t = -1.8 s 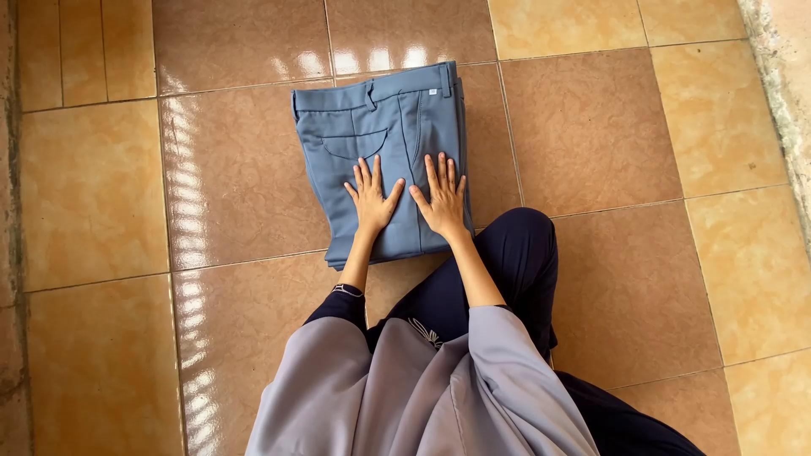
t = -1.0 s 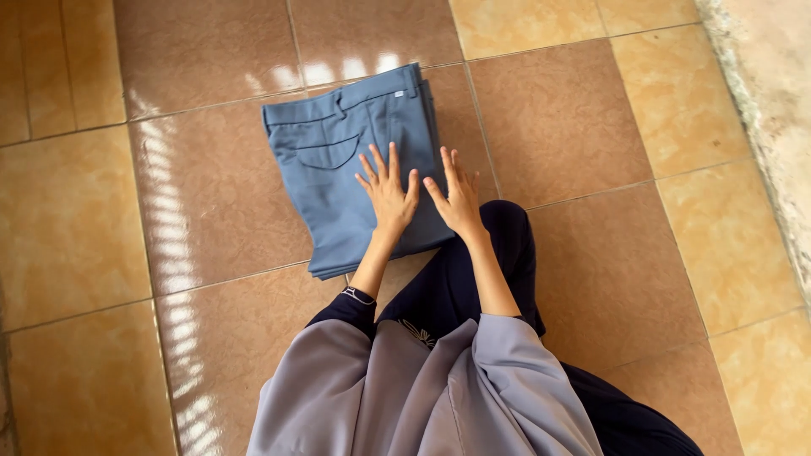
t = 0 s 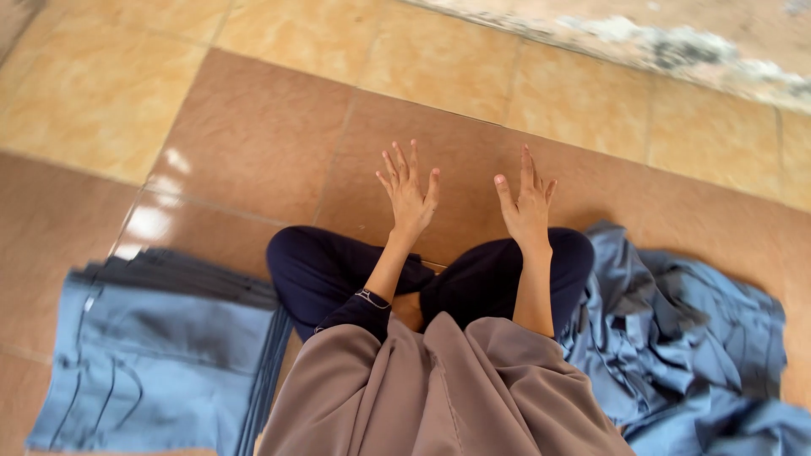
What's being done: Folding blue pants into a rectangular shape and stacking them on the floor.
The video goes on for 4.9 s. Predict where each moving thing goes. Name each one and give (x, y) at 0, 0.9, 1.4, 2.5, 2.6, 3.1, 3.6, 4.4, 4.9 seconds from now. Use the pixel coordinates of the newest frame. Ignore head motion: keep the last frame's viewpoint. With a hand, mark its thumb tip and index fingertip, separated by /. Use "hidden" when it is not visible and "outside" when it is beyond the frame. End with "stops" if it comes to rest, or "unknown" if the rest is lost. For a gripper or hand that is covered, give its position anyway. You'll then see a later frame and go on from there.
blue pants: (691, 323) (691, 323) (689, 339) (675, 330) (672, 330) (711, 331) (677, 334) (617, 334) (621, 327)
left hand: (436, 173)/(414, 142) (680, 319)/(689, 281) (622, 353)/(631, 322) (617, 359)/(626, 327) (626, 342)/(648, 298) (675, 312)/(665, 322) (627, 315)/(612, 299) (639, 328)/(638, 285) (650, 337)/(637, 283)
right hand: (497, 177)/(523, 146) (709, 347)/(746, 354) (610, 372)/(650, 397) (659, 338)/(699, 357) (656, 344)/(669, 353) (696, 361)/(688, 361) (651, 383)/(649, 378) (633, 350)/(633, 343) (654, 357)/(656, 340)

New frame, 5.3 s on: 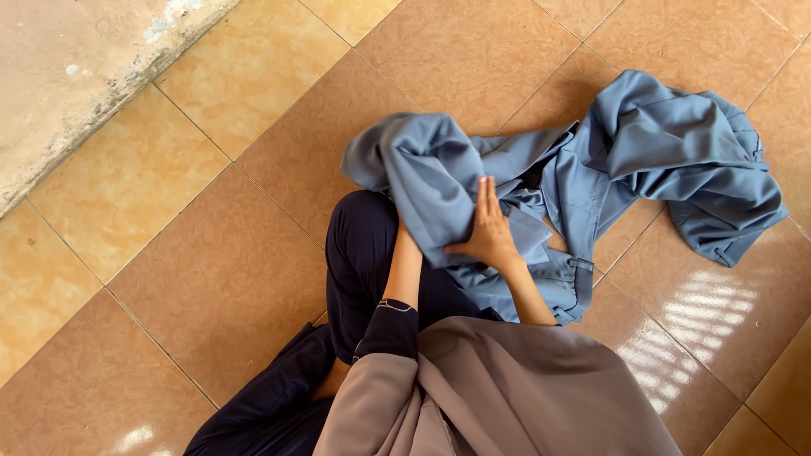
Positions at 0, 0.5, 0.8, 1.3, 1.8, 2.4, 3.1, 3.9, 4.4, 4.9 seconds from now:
blue pants: (428, 177) (464, 163) (438, 149) (265, 176) (216, 271) (237, 264) (229, 267) (242, 269) (234, 270) (254, 253)
left hand: (444, 175)/(436, 159) (451, 191)/(455, 172) (420, 184)/(421, 166) (276, 222)/(259, 210) (208, 352)/(190, 371) (287, 322)/(283, 313) (258, 311)/(234, 314) (223, 351)/(192, 388) (217, 356)/(183, 374) (240, 338)/(235, 347)
right hand: (443, 255)/(482, 176) (487, 196)/(514, 156) (471, 163)/(488, 136) (327, 142)/(314, 138) (307, 285)/(259, 267) (267, 239)/(281, 217) (282, 338)/(260, 334) (241, 237)/(256, 222) (229, 353)/(223, 334) (257, 301)/(252, 291)

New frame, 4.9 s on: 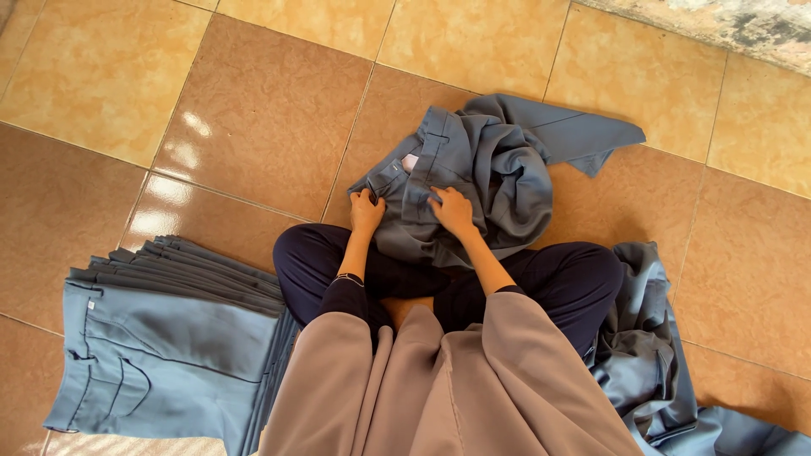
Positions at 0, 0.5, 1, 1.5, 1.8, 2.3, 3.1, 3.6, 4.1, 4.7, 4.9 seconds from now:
blue pants: (466, 175) (463, 162) (467, 176) (444, 168) (435, 168) (436, 170) (471, 110) (465, 147) (464, 153) (417, 139) (403, 140)
left hand: (383, 199)/(371, 198) (365, 140)/(358, 142) (419, 145)/(389, 144) (356, 104)/(349, 104) (327, 95)/(320, 80) (303, 96)/(300, 83) (289, 152)/(290, 140) (413, 193)/(410, 179) (419, 200)/(415, 193) (347, 102)/(345, 98) (364, 109)/(361, 107)
right hand: (428, 200)/(431, 190) (516, 117)/(507, 133) (405, 172)/(397, 169) (449, 188)/(446, 192) (466, 204)/(458, 204) (464, 210)/(463, 206) (548, 190)/(543, 189) (502, 201)/(503, 198) (495, 199)/(498, 199) (496, 207)/(492, 197) (471, 229)/(471, 204)

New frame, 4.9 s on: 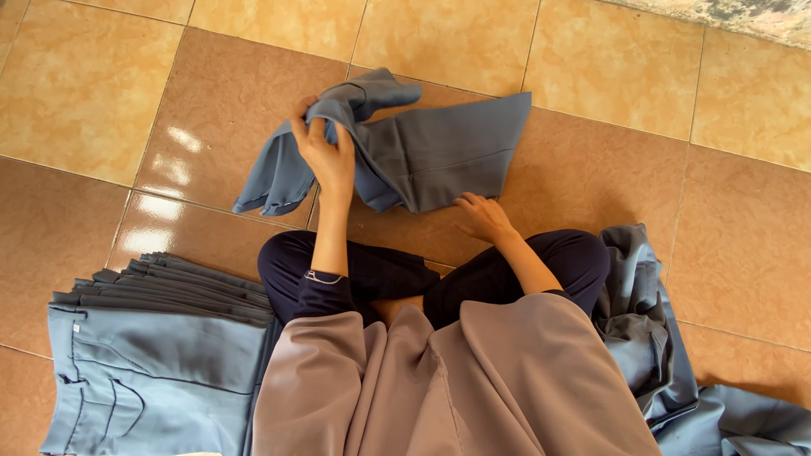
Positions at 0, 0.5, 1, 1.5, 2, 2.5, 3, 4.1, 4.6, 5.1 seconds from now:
blue pants: (380, 142) (413, 135) (413, 136) (428, 112) (414, 156) (419, 146) (414, 155) (421, 154) (443, 165) (463, 180)
left hand: (335, 114)/(331, 112) (405, 112)/(409, 117) (406, 115)/(405, 127) (314, 109)/(317, 113) (336, 115)/(333, 117) (335, 112)/(331, 113) (318, 107)/(315, 109) (309, 129)/(296, 138) (348, 166)/(347, 157) (364, 194)/(368, 172)
right hand: (458, 226)/(455, 200) (435, 219)/(442, 203) (416, 207)/(429, 206) (588, 127)/(604, 116) (496, 219)/(491, 212) (542, 185)/(543, 189) (482, 233)/(484, 220) (550, 183)/(553, 168) (615, 195)/(621, 189) (646, 211)/(662, 210)

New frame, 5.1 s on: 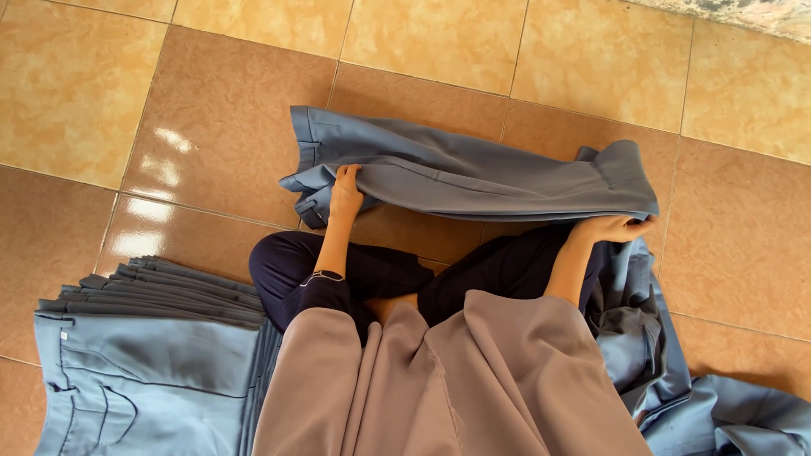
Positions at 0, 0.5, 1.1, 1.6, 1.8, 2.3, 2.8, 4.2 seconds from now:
blue pants: (456, 175) (450, 127) (409, 137) (408, 136) (388, 138) (351, 139) (337, 144) (342, 142)
left hand: (357, 191)/(360, 169) (291, 106)/(287, 81) (290, 205)/(265, 188) (376, 193)/(365, 163) (340, 191)/(335, 163) (371, 210)/(356, 170) (369, 205)/(354, 170) (370, 201)/(355, 169)
right hand: (639, 203)/(654, 202) (665, 146)/(674, 128) (527, 188)/(524, 185) (517, 205)/(522, 185) (525, 207)/(540, 194) (529, 178)/(540, 173) (442, 184)/(438, 163) (528, 136)/(539, 148)

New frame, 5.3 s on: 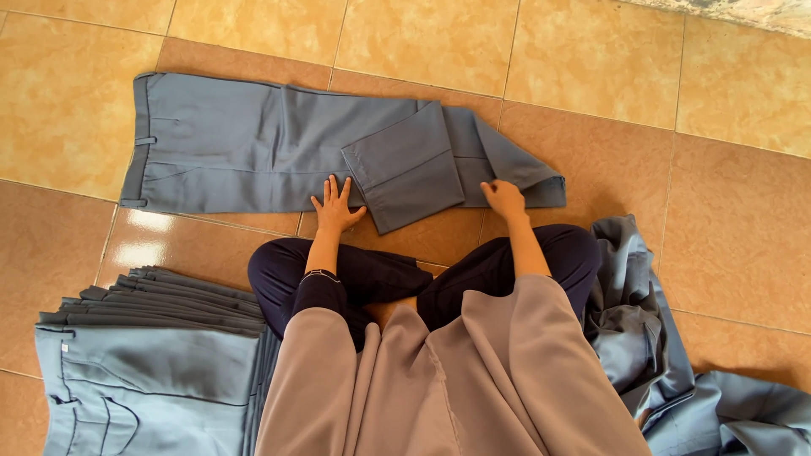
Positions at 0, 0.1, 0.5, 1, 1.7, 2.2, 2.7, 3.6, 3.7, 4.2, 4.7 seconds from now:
blue pants: (336, 149) (337, 149) (340, 151) (339, 153) (342, 151) (344, 149) (350, 146) (372, 155) (373, 155) (394, 156) (383, 157)
left hand: (366, 209)/(349, 177) (365, 210)/(349, 177) (365, 209)/(349, 177) (370, 215)/(364, 180) (370, 215)/(362, 181) (371, 213)/(357, 178) (373, 204)/(348, 177) (356, 195)/(326, 173) (356, 198)/(326, 177) (372, 207)/(359, 183) (378, 196)/(375, 193)
right hand: (479, 184)/(488, 188) (491, 179)/(513, 170) (453, 197)/(452, 164) (422, 229)/(411, 210) (533, 193)/(528, 194) (540, 191)/(553, 205) (555, 163)/(563, 180) (479, 197)/(479, 186) (483, 203)/(482, 192) (564, 161)/(578, 155) (447, 218)/(445, 207)

